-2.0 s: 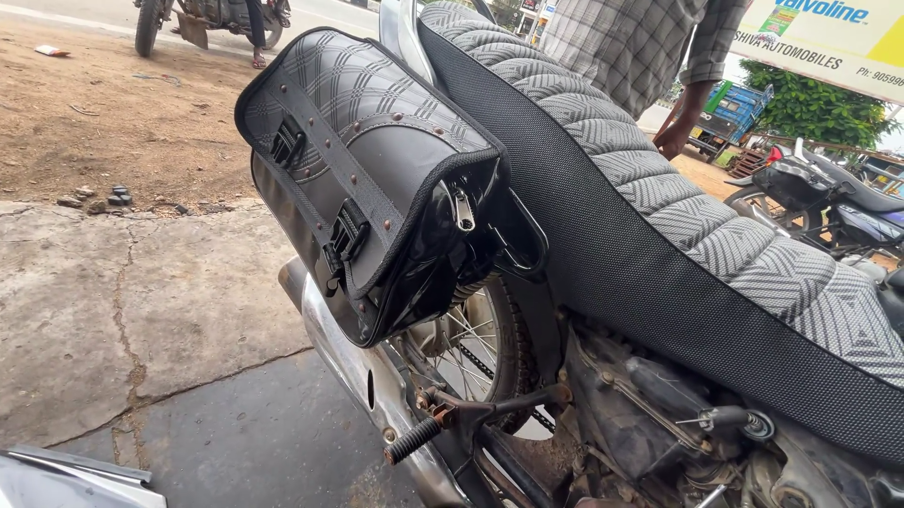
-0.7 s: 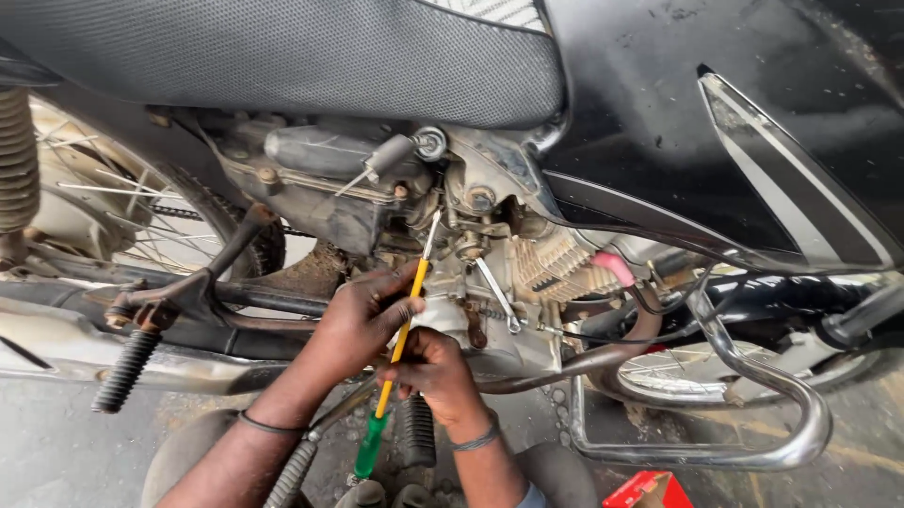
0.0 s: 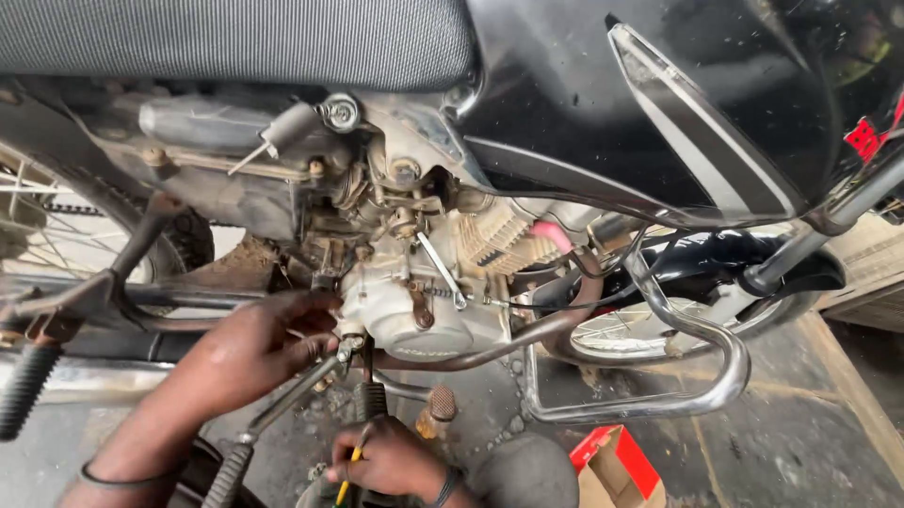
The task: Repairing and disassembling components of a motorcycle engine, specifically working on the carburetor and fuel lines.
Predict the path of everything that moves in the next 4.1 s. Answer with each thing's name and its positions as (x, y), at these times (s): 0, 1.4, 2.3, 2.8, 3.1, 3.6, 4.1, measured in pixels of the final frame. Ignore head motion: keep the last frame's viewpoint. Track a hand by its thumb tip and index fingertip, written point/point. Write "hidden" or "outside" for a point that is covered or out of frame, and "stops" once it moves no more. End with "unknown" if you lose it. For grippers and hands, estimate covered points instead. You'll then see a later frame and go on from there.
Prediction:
yellow screwdriver with green handle: (353, 463) (337, 494) stops
metal carburetor: (395, 214) (419, 211) (421, 204) (413, 206) (412, 206) (393, 216) (416, 210)
left hand: (339, 338)/(340, 297) (388, 184)/(385, 135) (379, 178)/(392, 132) (372, 187)/(394, 133) (367, 190)/(396, 136) (443, 346)/(455, 332) (451, 244)/(456, 229)
right hand: (330, 483)/(339, 473) (465, 177)/(447, 158) (487, 205)/(457, 178) (462, 200)/(450, 174) (462, 204)/(440, 179) (455, 223)/(455, 218) (496, 257)/(510, 240)

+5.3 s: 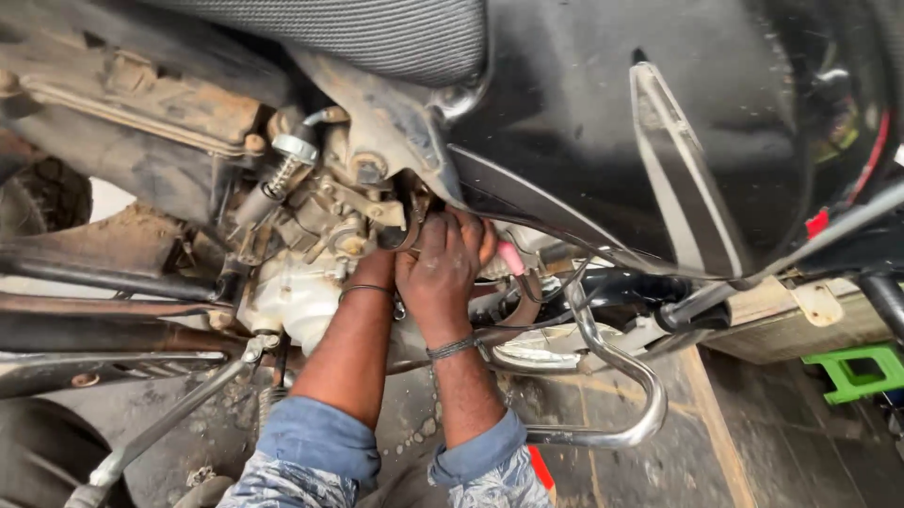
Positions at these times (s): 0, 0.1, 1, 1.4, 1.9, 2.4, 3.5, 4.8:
metal carburetor: (336, 223) (334, 225) (348, 220) (353, 229) (354, 220) (359, 267) (338, 359) (363, 342)
left hand: (404, 191)/(417, 174) (396, 207)/(410, 189) (424, 225)/(427, 201) (326, 356)/(302, 314) (311, 197)/(264, 89) (301, 196)/(281, 126) (261, 320)/(283, 263) (331, 257)/(344, 263)
right hand: (416, 241)/(428, 220) (411, 238)/(426, 217) (417, 243)/(438, 211) (429, 244)/(392, 216) (427, 207)/(413, 177) (426, 252)/(435, 220) (458, 315)/(422, 288) (433, 318)/(405, 287)

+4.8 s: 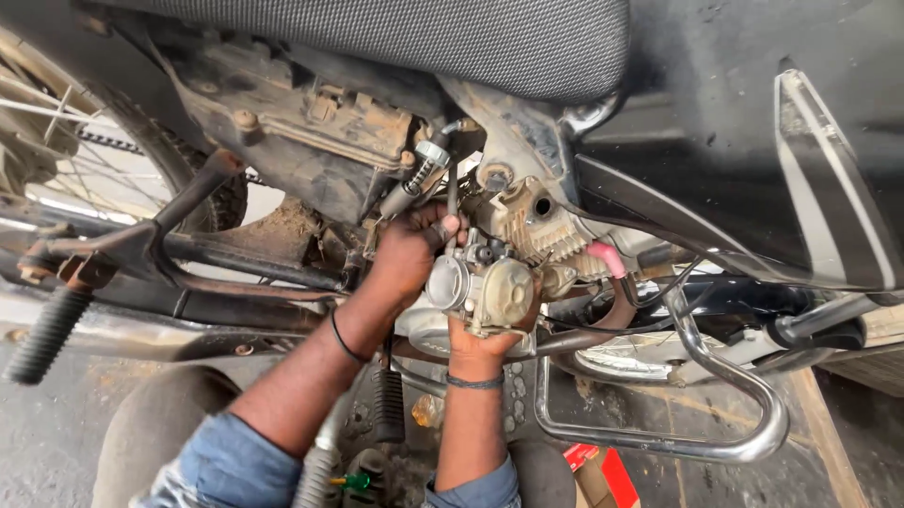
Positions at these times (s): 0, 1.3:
metal carburetor: (487, 289) (472, 320)
gray fuel hose: (452, 190) (427, 178)
left hand: (456, 219)/(464, 226) (462, 248)/(464, 260)
right hand: (541, 283)/(515, 253) (518, 289)/(489, 264)

